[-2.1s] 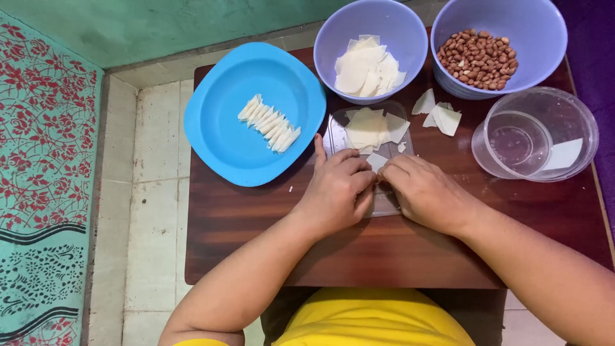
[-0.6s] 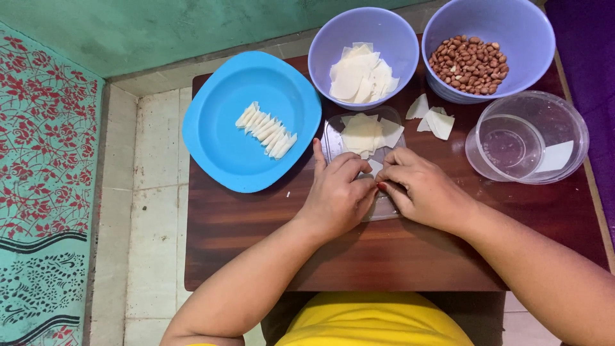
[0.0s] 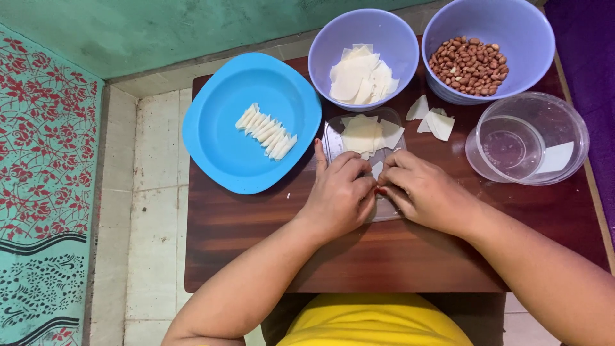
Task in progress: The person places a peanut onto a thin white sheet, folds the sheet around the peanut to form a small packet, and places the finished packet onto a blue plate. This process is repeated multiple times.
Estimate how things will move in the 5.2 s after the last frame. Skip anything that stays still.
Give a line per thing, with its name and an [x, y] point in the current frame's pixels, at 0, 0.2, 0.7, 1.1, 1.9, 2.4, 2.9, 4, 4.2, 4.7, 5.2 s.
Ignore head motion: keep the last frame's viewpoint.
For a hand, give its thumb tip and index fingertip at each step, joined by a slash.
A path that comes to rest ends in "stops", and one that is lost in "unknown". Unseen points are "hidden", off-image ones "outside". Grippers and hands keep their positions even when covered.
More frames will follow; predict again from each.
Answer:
thin white wrapper sheet: [377, 171] [377, 173] [374, 181] [372, 181] [372, 179] [374, 179] [373, 179] [379, 186] stops
right hand: [384, 190]/[391, 186] [384, 187]/[389, 184] [380, 187]/[390, 188] [379, 187]/[386, 187] [376, 189]/[385, 188] [377, 189]/[384, 186] [377, 187]/[381, 183] [383, 199]/[381, 183] [386, 202]/[383, 186] [390, 208]/[383, 187] [389, 209]/[383, 187]

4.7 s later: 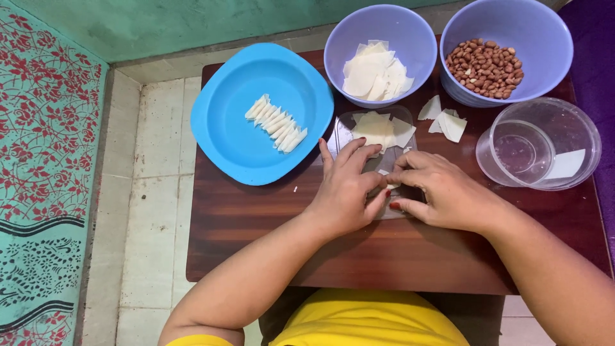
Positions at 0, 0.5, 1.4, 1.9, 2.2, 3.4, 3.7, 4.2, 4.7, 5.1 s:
right hand: [399, 206]/[393, 185] [398, 207]/[393, 185] [399, 206]/[392, 183] [400, 206]/[394, 183] [400, 204]/[394, 176] [404, 203]/[403, 181] [401, 198]/[401, 181] [400, 192]/[406, 187] [403, 194]/[407, 181] [400, 190]/[407, 186]

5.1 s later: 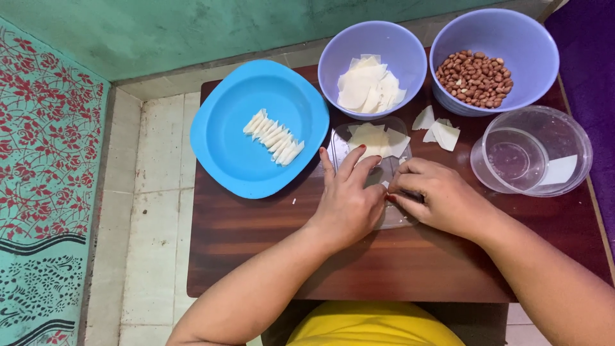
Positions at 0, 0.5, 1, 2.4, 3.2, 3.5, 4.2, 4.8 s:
thin white wrapper sheet: [386, 187] [386, 188] [387, 188] [368, 183] [369, 178] [371, 179] [326, 158] [244, 113]
left hand: [381, 193]/[382, 190] [379, 189]/[381, 186] [382, 188]/[380, 181] [368, 199]/[364, 170] [359, 185]/[358, 178] [359, 186]/[359, 178] [326, 164]/[328, 159] [234, 124]/[239, 117]
right hand: [395, 199]/[401, 196] [392, 198]/[402, 194] [398, 189]/[391, 185] [367, 193]/[366, 184] [371, 195]/[366, 184] [373, 188]/[369, 182] [375, 187]/[370, 168] [367, 191]/[364, 173]

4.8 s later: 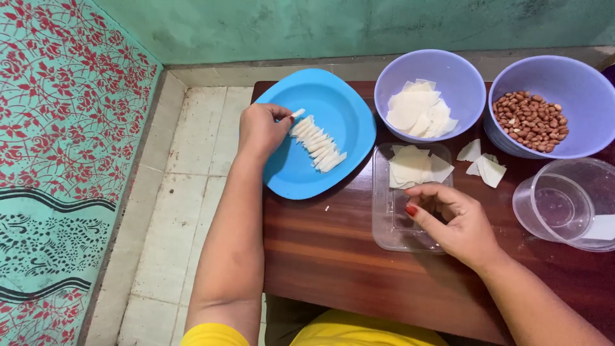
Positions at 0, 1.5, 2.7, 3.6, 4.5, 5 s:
thin white wrapper sheet: [296, 114] [302, 122] hidden hidden [306, 122] [306, 122]
left hand: [284, 123]/[290, 117] [286, 127]/[293, 126] [340, 127]/[312, 108] [291, 148]/[331, 128] [285, 153]/[308, 108] [292, 140]/[305, 103]
right hand: [411, 212]/[410, 194] [403, 216]/[401, 209] [405, 216]/[403, 210] stops

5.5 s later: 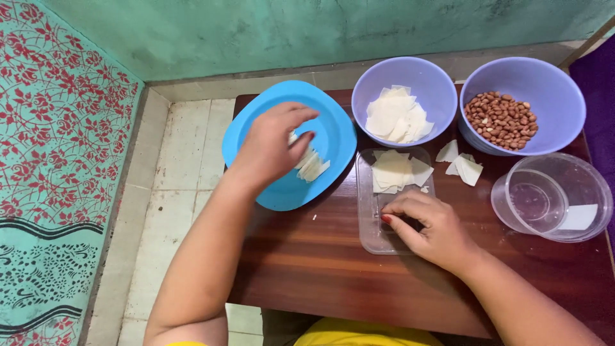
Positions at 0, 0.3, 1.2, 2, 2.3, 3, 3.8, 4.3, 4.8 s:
thin white wrapper sheet: hidden hidden [396, 139] [391, 222] [395, 223] [397, 211] stops
left hand: [309, 136]/[319, 116] [382, 111]/[391, 114] [383, 137]/[390, 135] [382, 214]/[387, 210] [389, 213]/[389, 204] [411, 248]/[402, 231] [398, 242]/[400, 228] [395, 236]/[398, 231] [392, 236]/[398, 232]
right hand: [388, 215]/[384, 212] [390, 216]/[388, 213] [403, 211]/[398, 207] [405, 213]/[395, 191] [403, 212]/[398, 194] [532, 124]/[518, 110] [516, 119]/[501, 114] stops

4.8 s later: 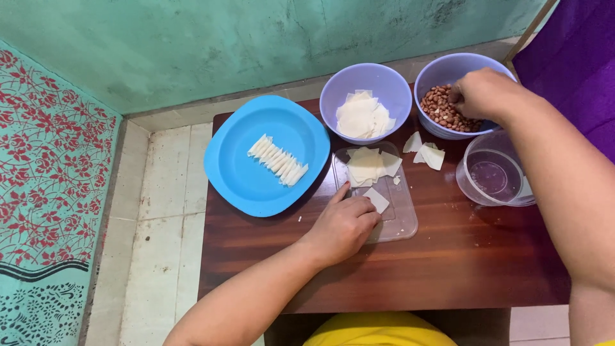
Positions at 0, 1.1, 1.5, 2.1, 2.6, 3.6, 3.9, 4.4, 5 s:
right hand: [468, 106]/[455, 102] [383, 213]/[377, 215] [381, 213]/[377, 213] [381, 221]/[380, 216] [379, 218]/[380, 214] stops

